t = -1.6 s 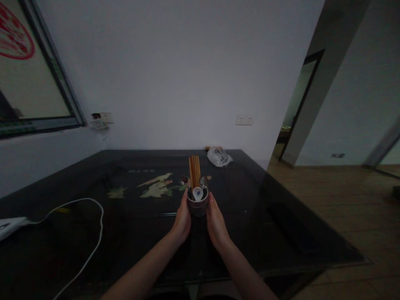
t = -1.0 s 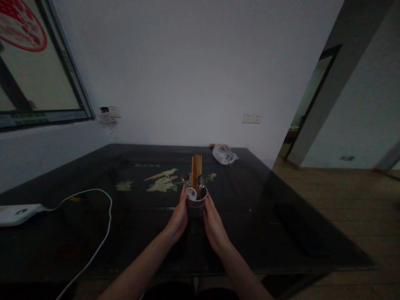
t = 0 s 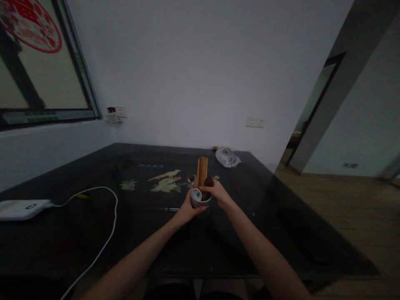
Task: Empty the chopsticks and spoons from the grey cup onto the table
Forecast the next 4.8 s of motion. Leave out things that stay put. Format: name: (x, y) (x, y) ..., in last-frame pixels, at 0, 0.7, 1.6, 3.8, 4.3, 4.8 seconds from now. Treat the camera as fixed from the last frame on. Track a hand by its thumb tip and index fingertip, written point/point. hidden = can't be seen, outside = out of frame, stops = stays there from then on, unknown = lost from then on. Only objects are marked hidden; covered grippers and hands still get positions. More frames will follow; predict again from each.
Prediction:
large bunch of chopsticks with metal spoon: (204, 173) (205, 173) (212, 165) (158, 194) stops
right hand: (199, 188)/(200, 183) (201, 184)/(201, 183) (209, 166)/(209, 169) (155, 191)/(162, 187) (162, 188)/(164, 188) (159, 193)/(162, 186)

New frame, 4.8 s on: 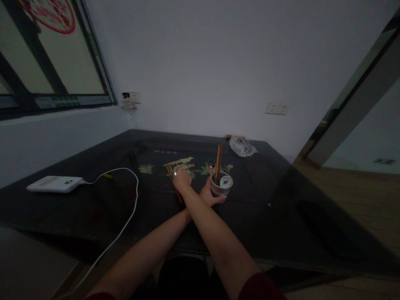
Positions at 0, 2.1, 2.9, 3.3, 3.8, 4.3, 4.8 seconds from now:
large bunch of chopsticks with metal spoon: (175, 179) (189, 182) stops
right hand: (176, 177)/(178, 171) (212, 171)/(206, 170) (235, 169)/(231, 170) (230, 186)/(224, 174) (222, 200)/(216, 179) stops

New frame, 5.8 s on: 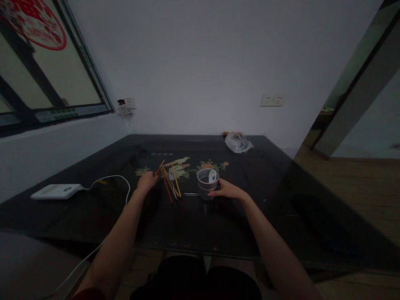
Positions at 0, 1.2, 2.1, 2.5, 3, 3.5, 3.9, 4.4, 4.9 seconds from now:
small bunch of chopsticks with metal spoon: (155, 175) (158, 177) (164, 177) stops
white ceramic spoon: (212, 177) (212, 177) (212, 177) (211, 178) (209, 176) (155, 154) (164, 179) (161, 181) (161, 185)
left hand: (157, 177)/(157, 180) (159, 176)/(156, 172) (211, 174)/(213, 170) (210, 174)/(210, 171) (210, 171)/(207, 169) (154, 142)/(154, 143) (163, 170)/(163, 172) (161, 173)/(159, 175) (161, 176)/(159, 178)

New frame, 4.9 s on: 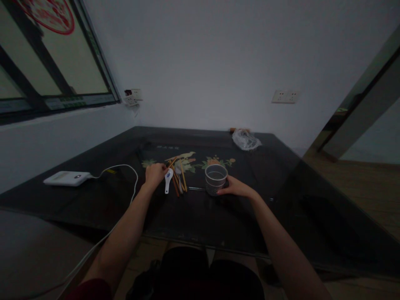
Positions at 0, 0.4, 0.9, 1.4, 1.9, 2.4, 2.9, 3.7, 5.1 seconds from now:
grey cup: (216, 180) (216, 180) (216, 180) (215, 180) (216, 180) (216, 180) (215, 180) (207, 173) (157, 163)
small bunch of chopsticks with metal spoon: (169, 164) (170, 165) (170, 166) (171, 165) (167, 168) (169, 169) (173, 170) (168, 181) (168, 181)
left hand: (169, 169)/(166, 171) (170, 167)/(168, 168) (170, 168)/(169, 168) (170, 168)/(169, 169) (168, 169)/(162, 172) (170, 171)/(166, 173) (175, 172)/(172, 173) (184, 168)/(186, 161) (164, 171)/(155, 164)
right hand: (217, 194)/(214, 176) (217, 194)/(214, 175) (217, 194)/(214, 175) (217, 194)/(214, 175) (217, 194)/(214, 175) (217, 194)/(214, 176) (217, 194)/(214, 175) (204, 186)/(205, 169) (224, 180)/(222, 179)

